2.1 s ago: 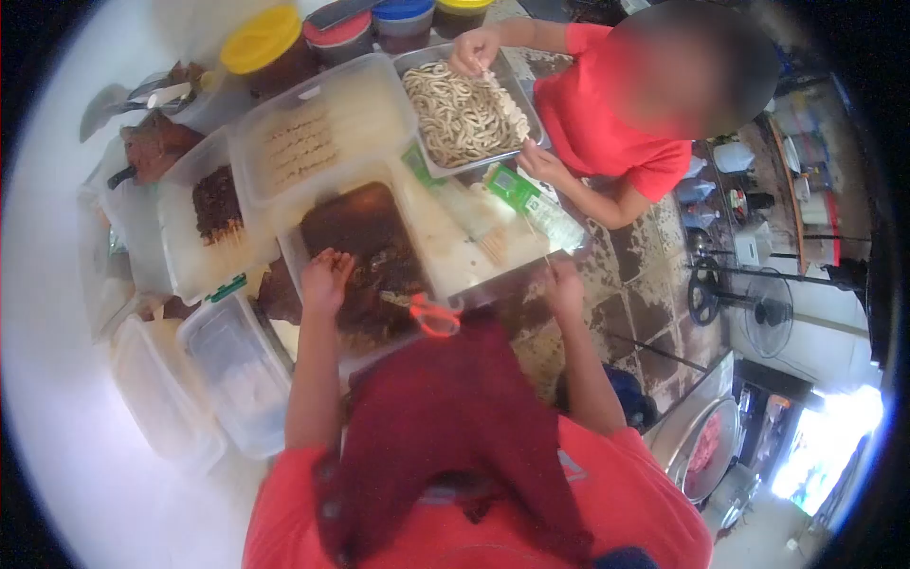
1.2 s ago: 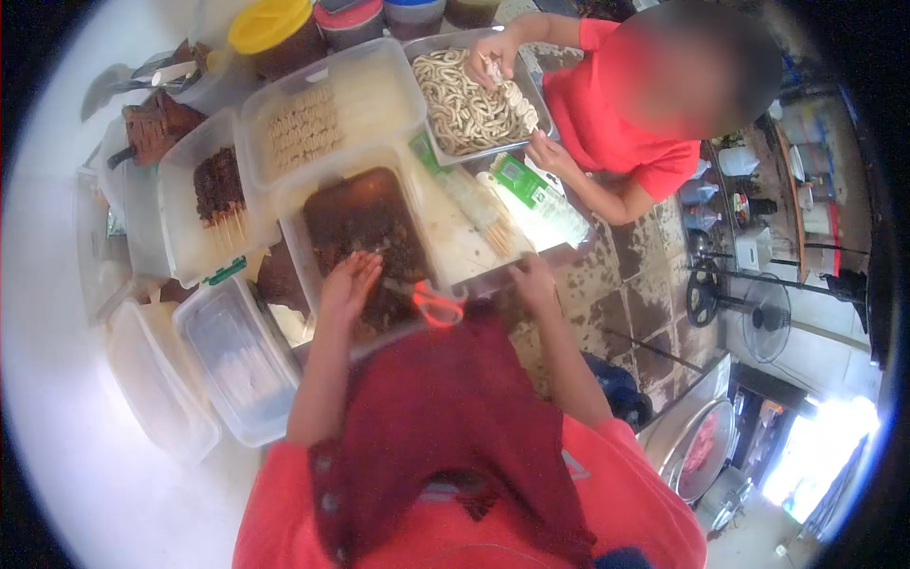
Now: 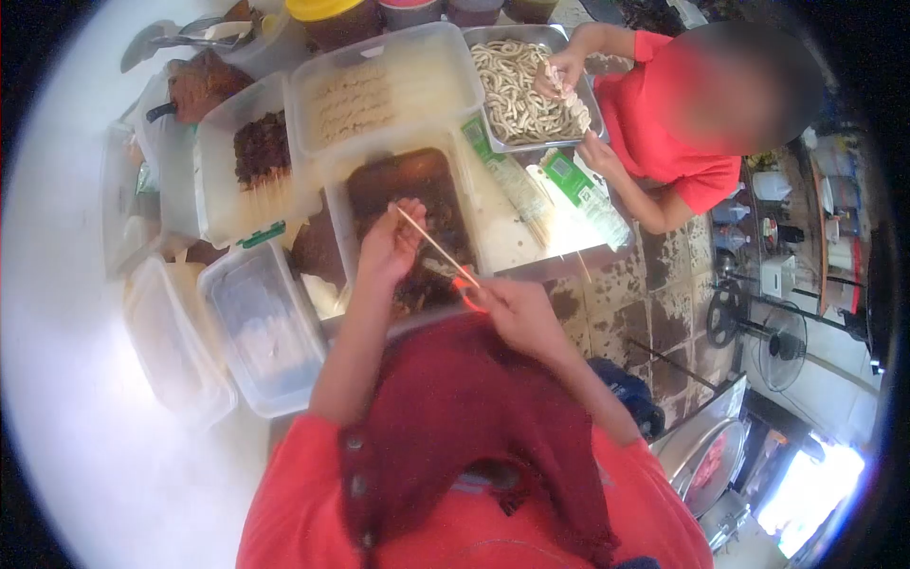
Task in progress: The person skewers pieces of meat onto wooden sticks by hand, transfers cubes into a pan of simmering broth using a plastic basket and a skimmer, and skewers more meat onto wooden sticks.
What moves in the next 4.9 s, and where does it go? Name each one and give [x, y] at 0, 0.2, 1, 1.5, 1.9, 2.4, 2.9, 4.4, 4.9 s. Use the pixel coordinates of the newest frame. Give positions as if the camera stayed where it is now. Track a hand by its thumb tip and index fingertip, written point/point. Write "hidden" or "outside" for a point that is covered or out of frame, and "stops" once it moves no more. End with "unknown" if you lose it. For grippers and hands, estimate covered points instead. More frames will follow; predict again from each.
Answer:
wooden skewer: [439, 249] [437, 255] [426, 250] [421, 251] [406, 225] [436, 217] [449, 233] [443, 242] [434, 240]
small light-brown piece of meat: [402, 216] [396, 218] [394, 223] [382, 225] [409, 231] [457, 240] [475, 258] [471, 272] [463, 267]
dark marinated piece of meat: hidden hidden hidden hidden hidden hidden [396, 233] [400, 206] [378, 203]
left hand: [389, 207]/[404, 204] [381, 205]/[396, 202] [384, 206]/[396, 205] [368, 209]/[378, 207] [398, 216]/[409, 216] [418, 269]/[406, 259] [395, 240]/[399, 231] [391, 192]/[401, 189] [381, 193]/[391, 190]
right hand: [481, 293]/[483, 299] [476, 288]/[480, 295] [453, 279]/[456, 286] [458, 283]/[463, 289] [434, 256]/[437, 262] [466, 253]/[465, 262] [487, 275]/[486, 281] [486, 288]/[479, 283] [474, 284]/[468, 289]

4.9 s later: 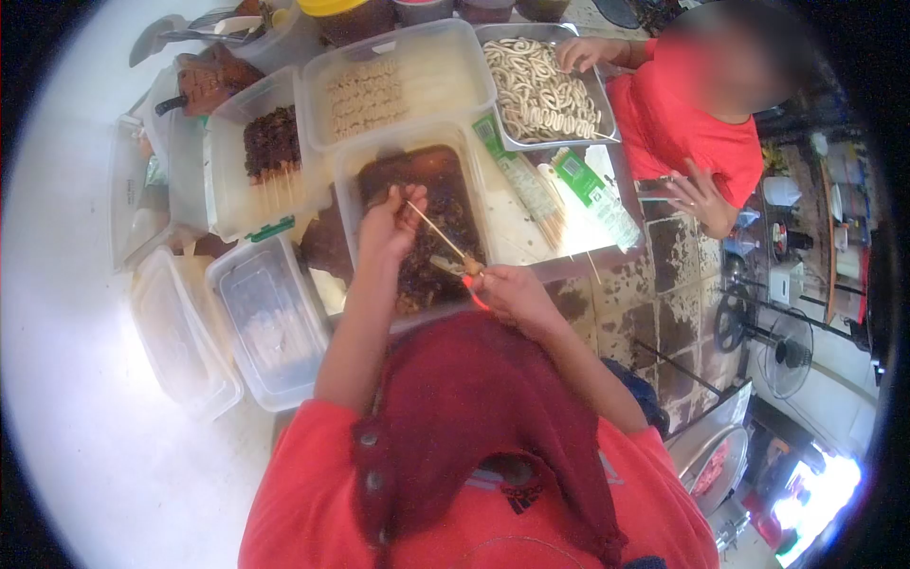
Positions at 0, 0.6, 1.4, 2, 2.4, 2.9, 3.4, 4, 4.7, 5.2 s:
dark marinated piece of meat: [388, 199] [387, 202] [391, 201] [393, 199] [387, 200] [399, 194] stops

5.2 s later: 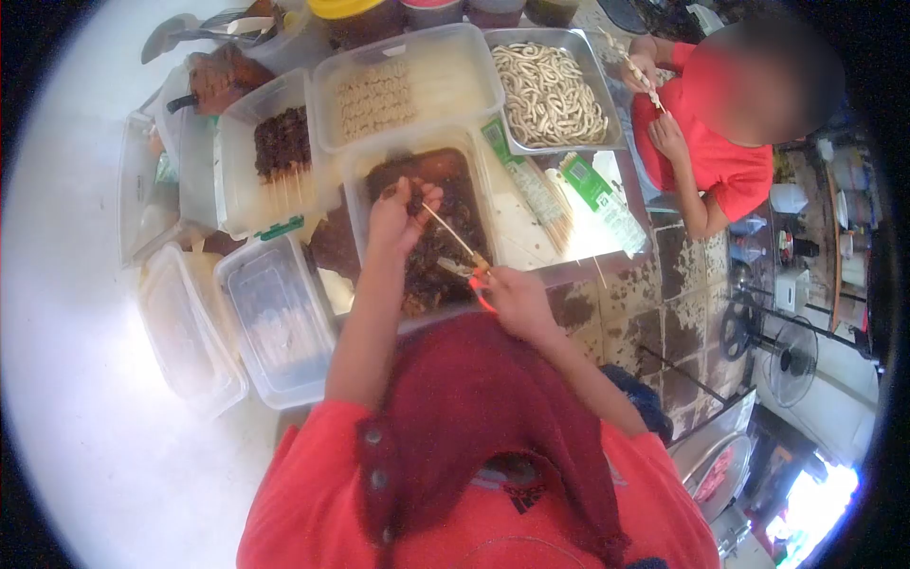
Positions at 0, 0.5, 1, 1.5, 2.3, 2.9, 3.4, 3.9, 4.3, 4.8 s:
wooden skewer: [456, 238] [454, 241] [455, 246] [445, 249] [441, 241] [434, 233] [435, 222] [429, 202] hidden hidden
small light-brown piece of meat: [482, 265] [473, 262] [479, 269] [469, 271] [469, 266] [455, 259] [458, 248] [455, 232] hidden hidden
dark marinated piece of meat: [414, 196] [415, 200] [414, 201] [406, 213] [405, 203] [403, 196] [418, 209] [439, 217] hidden hidden
left hand: [401, 178]/[416, 182] [401, 181]/[417, 186] [398, 182]/[413, 179] [397, 186]/[411, 190] [389, 175]/[403, 179] [382, 174]/[397, 174] [404, 183]/[416, 185] [425, 191]/[438, 194] [436, 231]/[429, 219] [564, 261]/[563, 240]
right hand: [491, 283]/[487, 278] [485, 281]/[485, 282] [489, 284]/[488, 286] [482, 284]/[477, 286] [487, 282]/[490, 285] [473, 278]/[467, 276] [473, 263]/[471, 269] [463, 245]/[457, 257] [521, 285]/[522, 273] [612, 536]/[611, 527]

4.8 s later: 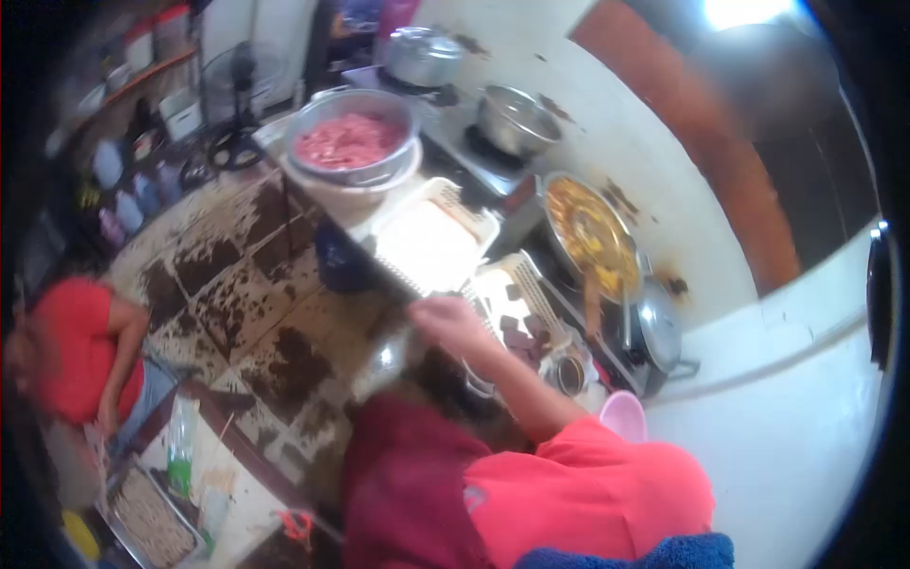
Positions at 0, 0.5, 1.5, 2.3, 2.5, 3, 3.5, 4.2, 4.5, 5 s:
wire skimmer with wooden handle: [591, 267] [609, 260] [636, 243] [627, 252] [626, 251] [626, 248] [606, 257] [607, 261] [610, 260] [621, 241]
batch of dark brown cubes: hidden hidden [619, 210] [610, 235] [622, 224] [624, 217] [597, 238] [593, 239] [597, 239] [615, 209]
left hand: [228, 538]/[219, 533] [269, 392]/[257, 384] [343, 330]/[335, 323] [337, 325]/[330, 319] [335, 318]/[329, 311] [325, 328]/[319, 319] [318, 342]/[313, 336] [340, 334]/[332, 328] [343, 334]/[336, 330] [356, 318]/[349, 311]
right hand: [419, 315]/[414, 312] [598, 282]/[586, 283] [610, 295]/[604, 287] [607, 293]/[602, 285] [597, 292]/[593, 285] [599, 292]/[594, 285] [591, 288]/[586, 285] [601, 295]/[595, 294] [593, 291]/[589, 286] [605, 282]/[601, 275]

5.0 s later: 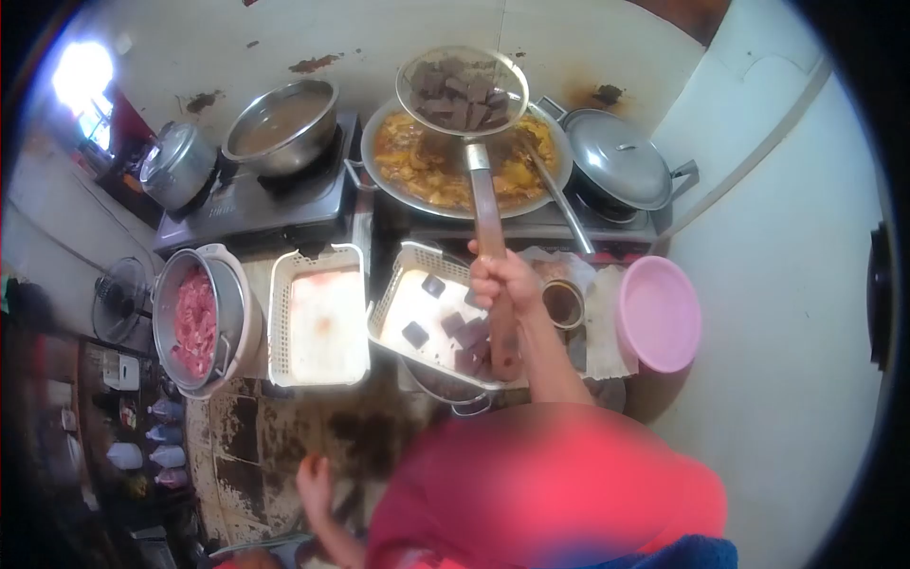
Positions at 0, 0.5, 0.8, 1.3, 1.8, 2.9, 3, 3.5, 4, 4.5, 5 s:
wire skimmer with wooden handle: [476, 155] [482, 162] [482, 172] [482, 193] [383, 317] [415, 238] [444, 211] [474, 186] stops
white plastic basket: [441, 313] [441, 313] [441, 313] [441, 313] [441, 313] [441, 313] [441, 313] [441, 313] [443, 320] [445, 366] [435, 396]
batch of dark brown cubes: [459, 94] [464, 110] [468, 120] [470, 137] [347, 243] [325, 326] stops
batch of reddish-brown cubes: [469, 339] [469, 339] [469, 339] [469, 339] [469, 339] [469, 339] [469, 339] [469, 339] [471, 355] [471, 404] [447, 446]
left hand: [323, 462]/[316, 456] [327, 471]/[321, 465] [331, 472]/[326, 466] [334, 483]/[330, 478] [333, 478]/[329, 472] [321, 475]/[320, 470] [321, 473]/[320, 468] [343, 433]/[346, 426] [438, 372]/[437, 355] [435, 419]/[441, 398] [383, 453]/[391, 435]
right hand: [485, 253]/[476, 243] [492, 253]/[481, 246] [494, 256]/[484, 250] [495, 289]/[482, 281] [435, 444]/[431, 426] [439, 396]/[436, 371] [465, 338]/[452, 322] [533, 317]/[528, 316] [501, 367]/[500, 358] [481, 444]/[493, 408] [528, 392]/[533, 371]

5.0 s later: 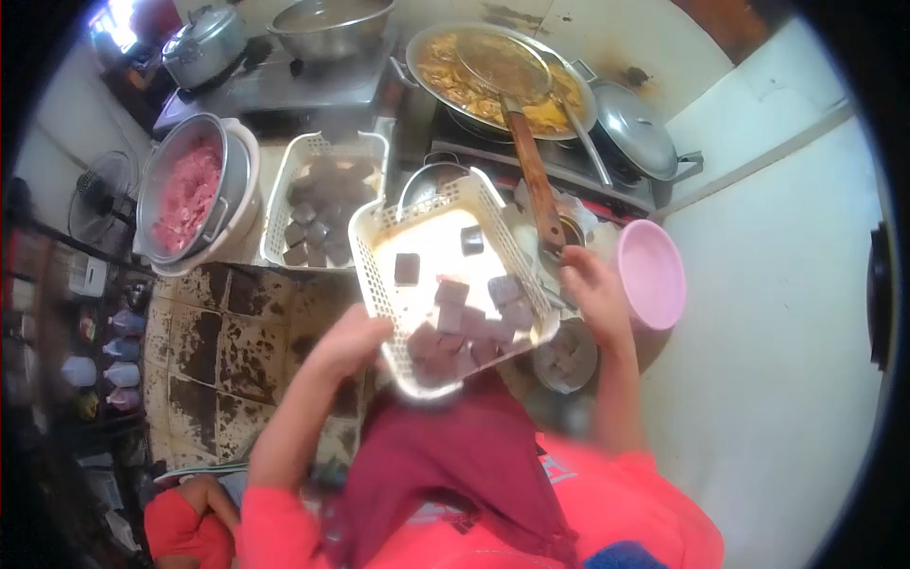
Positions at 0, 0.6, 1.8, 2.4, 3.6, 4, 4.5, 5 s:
wire skimmer with wooden handle: [512, 107] [512, 107] [514, 65] [510, 60] [492, 77] [481, 98] stops
white plastic basket: [451, 282] [495, 42] [525, 13] outside outside [542, 18] [322, 169] [259, 378]
batch of reddish-brown cubes: [466, 327] [493, 85] [528, 58] [535, 28] [507, 41] [498, 60] [501, 67] [501, 67]
left hand: [393, 330]/[400, 315] [357, 101]/[362, 118] [555, 115]/[551, 124] [549, 111]/[547, 118] [494, 157]/[495, 159] [463, 154]/[479, 183] [253, 299]/[258, 269] [239, 462]/[235, 443]
right hand: [563, 272]/[564, 257] [585, 68]/[561, 58] [558, 42]/[575, 20] [564, 30]/[583, 8] [589, 18]/[603, 9] [597, 34]/[580, 29] [402, 159]/[407, 134] [364, 247]/[368, 232]

